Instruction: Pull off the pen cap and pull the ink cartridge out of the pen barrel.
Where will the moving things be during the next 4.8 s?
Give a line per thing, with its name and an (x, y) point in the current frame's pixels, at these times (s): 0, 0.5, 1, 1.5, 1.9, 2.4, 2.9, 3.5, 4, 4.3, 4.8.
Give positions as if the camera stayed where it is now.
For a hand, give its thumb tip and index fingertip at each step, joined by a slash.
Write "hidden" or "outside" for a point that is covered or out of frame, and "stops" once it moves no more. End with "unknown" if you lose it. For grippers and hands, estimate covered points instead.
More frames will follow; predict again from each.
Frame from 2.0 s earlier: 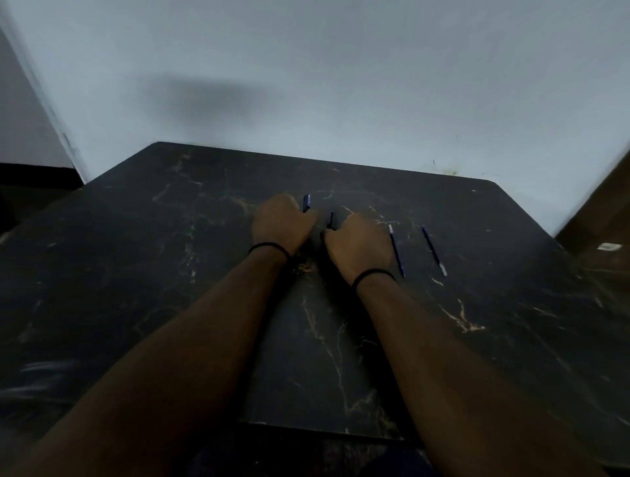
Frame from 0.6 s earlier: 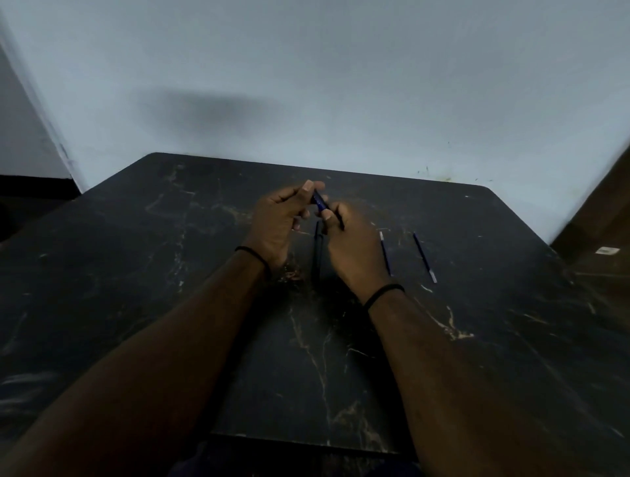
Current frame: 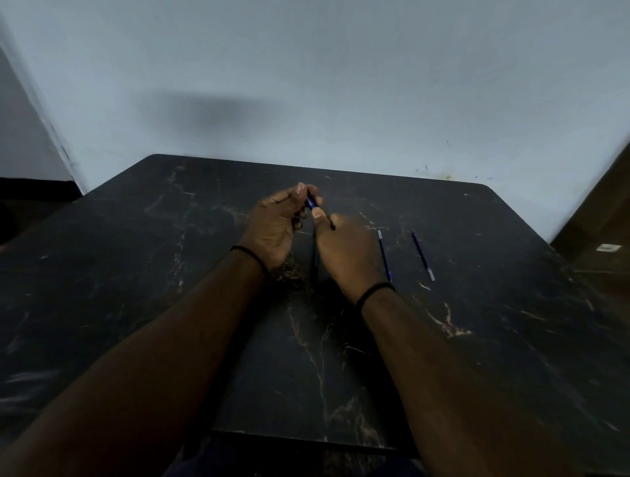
black pen barrel: (330, 223) (338, 226) (340, 227) (337, 216) (327, 236) (322, 228) (328, 236) (328, 238) (330, 234) (330, 237) (330, 240)
dark blue pen cap: (310, 201) (280, 212) hidden hidden hidden hidden hidden hidden hidden hidden hidden
blue-tipped pen grip section: hidden (319, 207) (321, 207) (326, 190) (311, 201) (309, 197) (310, 190) stops
left hand: (303, 190)/(318, 196) (276, 187)/(275, 211) (266, 219)/(256, 224) (310, 188)/(318, 180) (307, 191)/(330, 187) (303, 187)/(315, 190) (307, 191)/(320, 182) (305, 193)/(314, 185) stops
right hand: (317, 209)/(327, 242) (325, 210)/(334, 244) (328, 210)/(331, 243) (335, 206)/(324, 208) (321, 208)/(306, 227) (318, 205)/(312, 228) (322, 211)/(309, 218) (313, 212)/(319, 211) (322, 205)/(311, 214) (312, 215)/(321, 210) (315, 210)/(315, 211)

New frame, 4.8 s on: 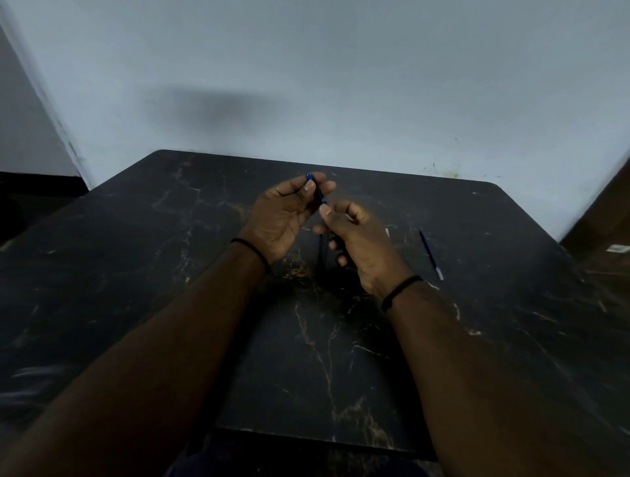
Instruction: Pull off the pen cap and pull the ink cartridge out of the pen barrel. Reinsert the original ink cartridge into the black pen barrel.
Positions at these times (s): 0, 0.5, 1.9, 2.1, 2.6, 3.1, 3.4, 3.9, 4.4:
black pen barrel: (338, 237) (338, 238) (339, 242) (342, 240) (349, 234) (357, 228) stops
blue-tipped pen grip section: (314, 187) (312, 185) (299, 179) (287, 193) hidden hidden hidden hidden hidden
blue ink cartridge: hidden hidden (322, 211) (335, 214) (343, 209) (359, 193) (371, 182) (441, 163) (444, 249)
left hand: (312, 187)/(322, 179) (310, 184)/(320, 178) (294, 176)/(302, 173) (283, 175)/(289, 185) (301, 222)/(287, 232) (321, 198)/(318, 205) (362, 228)/(366, 217) (359, 230)/(357, 233) (362, 233)/(359, 236)
right hand: (323, 207)/(322, 208) (323, 208)/(322, 214) (329, 214)/(324, 218) (335, 211)/(330, 218) (343, 208)/(339, 214) (359, 190)/(357, 193) (368, 182)/(371, 181) (445, 158)/(444, 163) (438, 239)/(447, 253)

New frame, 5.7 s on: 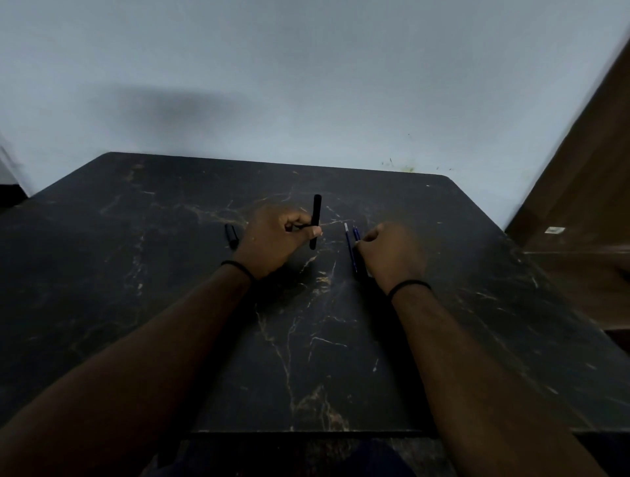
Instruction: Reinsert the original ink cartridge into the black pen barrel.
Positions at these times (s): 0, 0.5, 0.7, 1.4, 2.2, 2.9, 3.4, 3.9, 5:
black pen barrel: (315, 221) (314, 220) (315, 220) (293, 200) (294, 203) (296, 200) (293, 197) (318, 218) (317, 228)
blue ink cartridge: (350, 248) (350, 248) (349, 246) (322, 232) (330, 223) (334, 236) (295, 183) (320, 193) (319, 200)
left hand: (316, 228)/(315, 226) (315, 227)/(315, 229) (315, 227)/(315, 227) (297, 206)/(298, 206) (297, 210)/(295, 209) (287, 201)/(288, 191) (294, 205)/(291, 204) (317, 226)/(315, 226) (280, 234)/(257, 239)
right hand: (363, 242)/(366, 251) (360, 227)/(364, 243) (355, 234)/(358, 247) (322, 236)/(335, 256) (328, 219)/(336, 232) (322, 224)/(326, 240) (346, 192)/(326, 231) (317, 209)/(321, 202) (316, 211)/(317, 218)

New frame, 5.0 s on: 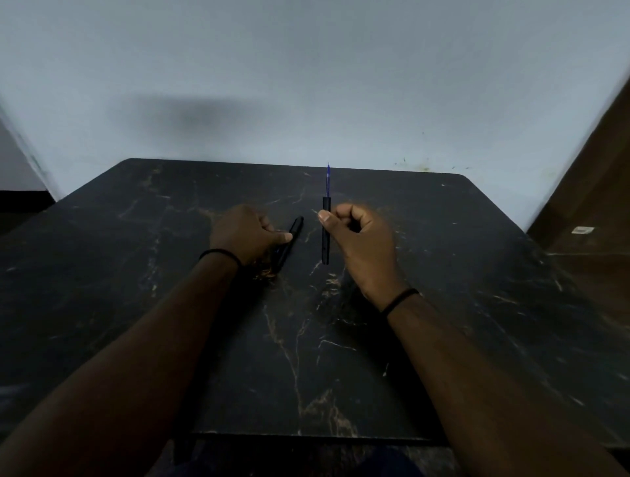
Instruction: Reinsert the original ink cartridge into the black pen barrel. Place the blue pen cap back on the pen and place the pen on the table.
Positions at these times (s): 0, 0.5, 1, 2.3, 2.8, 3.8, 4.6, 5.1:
black pen barrel: (326, 230) (325, 232) (325, 235) (314, 261) (311, 259) (333, 231) stops
blue-tipped pen grip section: hidden hidden hidden (278, 185) (284, 187) (302, 204) stops
blue ink cartridge: (327, 202) (326, 203) (324, 206) (304, 235) (301, 234) hidden hidden hidden
left hand: (290, 236)/(268, 241) (293, 231)/(267, 246) (299, 231)/(276, 248) (273, 186)/(280, 193) (278, 188)/(285, 194) (305, 197)/(306, 216) (308, 200)/(307, 222) (309, 199)/(311, 215)
right hand: (324, 212)/(326, 220) (324, 213)/(325, 219) (322, 216)/(325, 225) (304, 239)/(308, 248) (302, 241)/(306, 250) (320, 226)/(322, 236) (319, 233)/(331, 230) (322, 228)/(328, 235)

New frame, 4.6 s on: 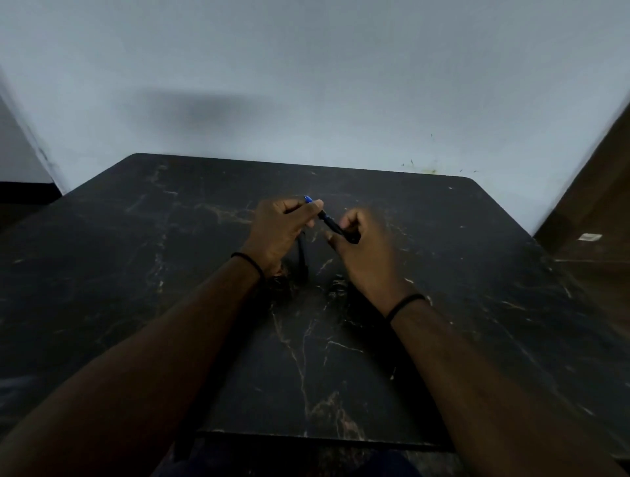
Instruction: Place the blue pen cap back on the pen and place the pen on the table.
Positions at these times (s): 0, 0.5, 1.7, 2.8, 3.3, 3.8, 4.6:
black pen barrel: (342, 231) (342, 230) (343, 234) (342, 233) (328, 243) (330, 242) (340, 240)
dark blue pen cap: hidden hidden hidden hidden (282, 207) (290, 207) (311, 213)
blue-tipped pen grip section: (314, 206) (315, 205) (316, 208) (320, 206) (302, 227) (307, 224) hidden
left hand: (318, 200)/(316, 222) (319, 199)/(321, 215) (320, 204)/(320, 220) (260, 223)/(250, 232) (274, 196)/(287, 204) (281, 198)/(297, 204) (311, 200)/(322, 213)
right hand: (327, 233)/(340, 231) (330, 228)/(337, 236) (328, 232)/(334, 238) (335, 225)/(331, 238) (316, 240)/(322, 248) (320, 236)/(325, 247) (324, 231)/(328, 242)

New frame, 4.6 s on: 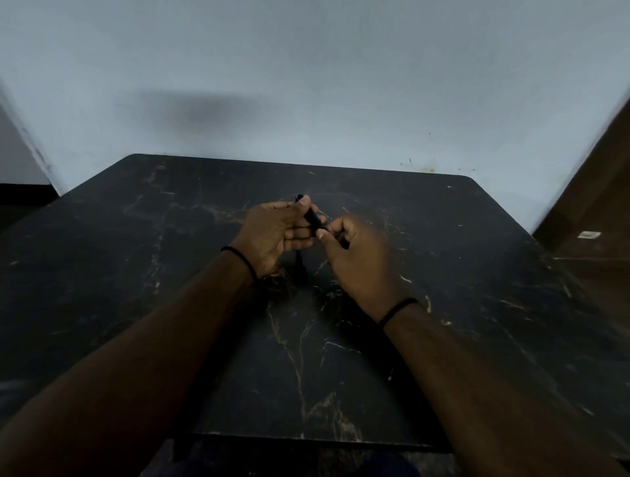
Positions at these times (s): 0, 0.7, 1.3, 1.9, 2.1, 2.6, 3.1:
black pen barrel: (337, 239) (345, 224) (341, 232) (315, 245) (311, 246) stops
dark blue pen cap: (308, 212) (328, 198) (326, 209) (307, 229) stops
left hand: (307, 200)/(318, 212) (305, 219)/(282, 245) (299, 232)/(285, 245) (293, 232)/(279, 247) (296, 233)/(281, 247) (296, 232)/(283, 246) (297, 233)/(288, 245)
right hand: (321, 230)/(325, 242) (338, 218)/(343, 237) (333, 225)/(337, 239) (314, 236)/(326, 237) (311, 235)/(318, 241) (308, 236)/(313, 244) (307, 235)/(312, 239)

